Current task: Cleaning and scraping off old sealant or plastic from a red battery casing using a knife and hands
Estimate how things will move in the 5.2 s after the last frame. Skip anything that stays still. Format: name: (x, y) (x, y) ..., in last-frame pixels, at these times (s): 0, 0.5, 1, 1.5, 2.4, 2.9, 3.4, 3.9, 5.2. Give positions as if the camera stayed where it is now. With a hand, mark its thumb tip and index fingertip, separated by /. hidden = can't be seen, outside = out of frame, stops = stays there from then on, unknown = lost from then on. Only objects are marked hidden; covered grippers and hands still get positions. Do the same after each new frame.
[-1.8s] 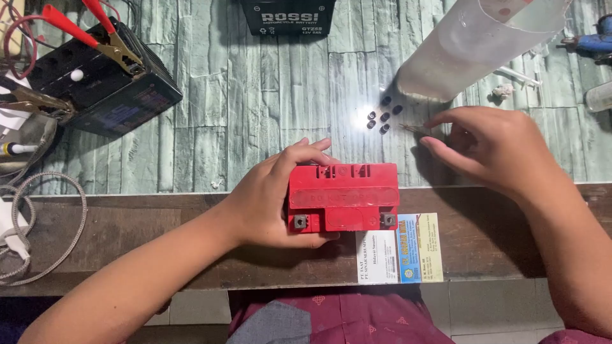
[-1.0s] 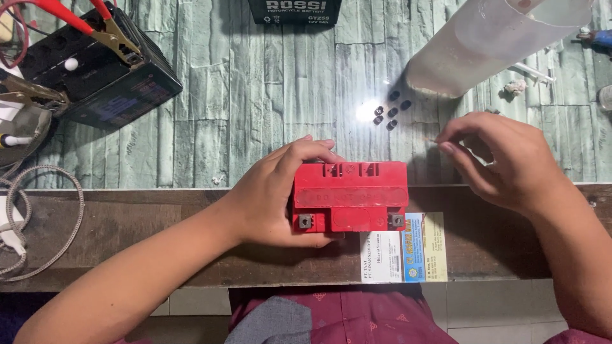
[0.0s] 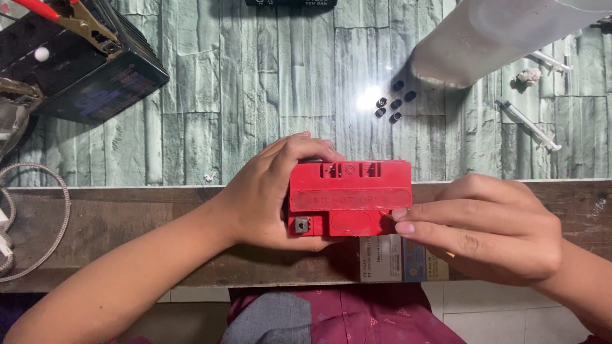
right hand: (422, 235)/(403, 221) (413, 238)/(392, 221) (407, 241)/(395, 234) (403, 216)/(390, 206) (429, 221)/(430, 230) (463, 221)/(448, 225) (446, 210)/(458, 195) (457, 207)/(472, 201) (438, 211)/(452, 199)

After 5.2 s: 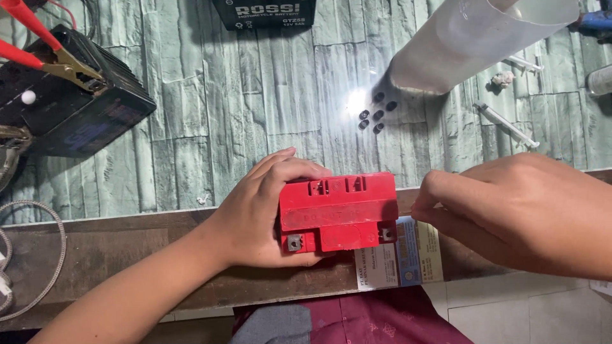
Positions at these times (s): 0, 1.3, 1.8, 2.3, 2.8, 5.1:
right hand: (423, 219)/(435, 206) (423, 219)/(439, 221) (444, 251)/(417, 236) (441, 223)/(424, 232) (430, 223)/(422, 230) unknown

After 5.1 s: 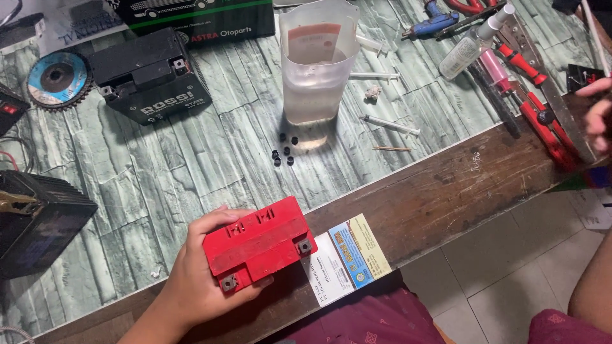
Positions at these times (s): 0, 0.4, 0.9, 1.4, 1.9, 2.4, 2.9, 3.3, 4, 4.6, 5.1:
long flat metal blade: (549, 88) (530, 108) (438, 162) (326, 226) (308, 232) (284, 245) (280, 256) (274, 251) (269, 248) (278, 243) (274, 245)

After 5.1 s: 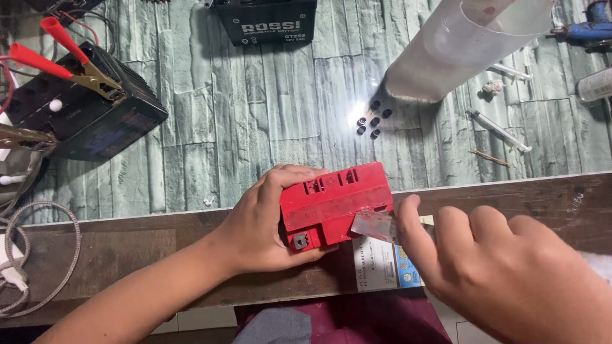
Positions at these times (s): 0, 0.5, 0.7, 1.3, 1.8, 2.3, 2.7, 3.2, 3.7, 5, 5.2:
long flat metal blade: (384, 227) (382, 225) (383, 224) (390, 226) (387, 224) (400, 210) (394, 222) (394, 220) (392, 221) (392, 220) (393, 215)
left hand: (328, 254)/(308, 178) (330, 254)/(307, 180) (331, 255)/(307, 179) (336, 260)/(308, 176) (329, 256)/(308, 180) (328, 259)/(306, 182) (330, 257)/(305, 181) (332, 258)/(306, 182) (332, 255)/(306, 180) (320, 225)/(329, 185) (318, 225)/(329, 187)
right hand: (450, 225)/(417, 202) (428, 214)/(406, 202) (397, 243)/(405, 204) (385, 241)/(423, 233) (384, 245)/(430, 238) (399, 233)/(430, 190) (392, 244)/(444, 222) (386, 242)/(429, 218) (380, 239)/(418, 220) (381, 241)/(432, 220) (391, 237)/(440, 203)

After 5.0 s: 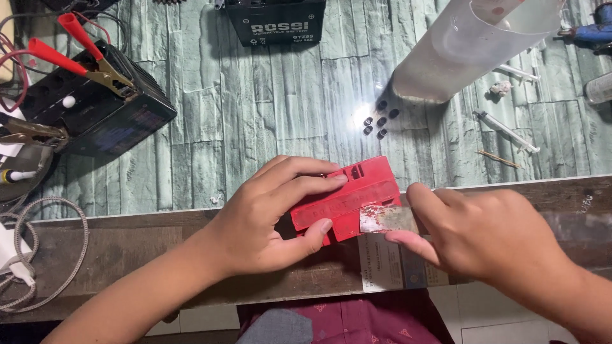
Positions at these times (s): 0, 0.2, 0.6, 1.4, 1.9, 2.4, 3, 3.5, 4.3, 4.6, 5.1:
long flat metal blade: (400, 219) (401, 215) (393, 225) (385, 223) (386, 228) (381, 234) (413, 216) (429, 213) (440, 207) (431, 210) (412, 211)
right hand: (388, 240)/(441, 220) (398, 236)/(449, 203) (386, 250)/(455, 233) (379, 250)/(439, 233) (365, 242)/(409, 196) (366, 242)/(414, 172) (404, 236)/(458, 228) (415, 230)/(485, 231) (413, 222)/(511, 234) (398, 228)/(496, 234) (397, 231)/(449, 228)

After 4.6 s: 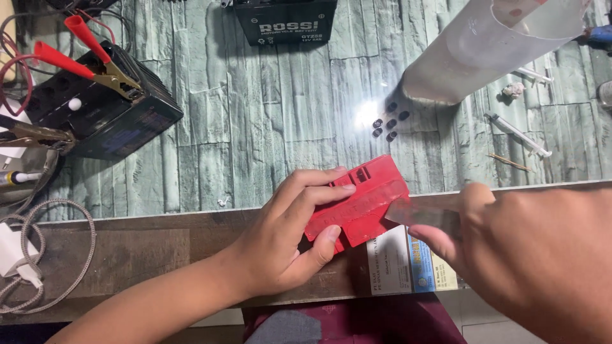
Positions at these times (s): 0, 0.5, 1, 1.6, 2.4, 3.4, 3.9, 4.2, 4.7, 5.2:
red motorcycle battery: (357, 203) (353, 199) (355, 197) (357, 198) (353, 198) (354, 197) (354, 197) (352, 196) (352, 195) (363, 184)
long flat metal blade: (440, 214) (419, 213) (425, 211) (440, 207) (416, 207) (444, 197) (446, 170) (440, 178) (438, 184) (427, 175)
left hand: (333, 229)/(346, 190) (331, 228)/(344, 188) (332, 227)/(344, 187) (333, 229)/(345, 187) (330, 228)/(342, 189) (333, 227)/(344, 187) (330, 228)/(343, 191) (328, 228)/(343, 193) (340, 229)/(357, 185) (374, 212)/(395, 162)
right hand: (406, 232)/(507, 239) (404, 234)/(457, 231) (409, 230)/(456, 220) (419, 226)/(497, 230) (405, 227)/(456, 223) (429, 216)/(499, 220) (433, 188)/(495, 163) (444, 200)/(486, 175) (436, 205)/(492, 187) (417, 194)/(485, 191)

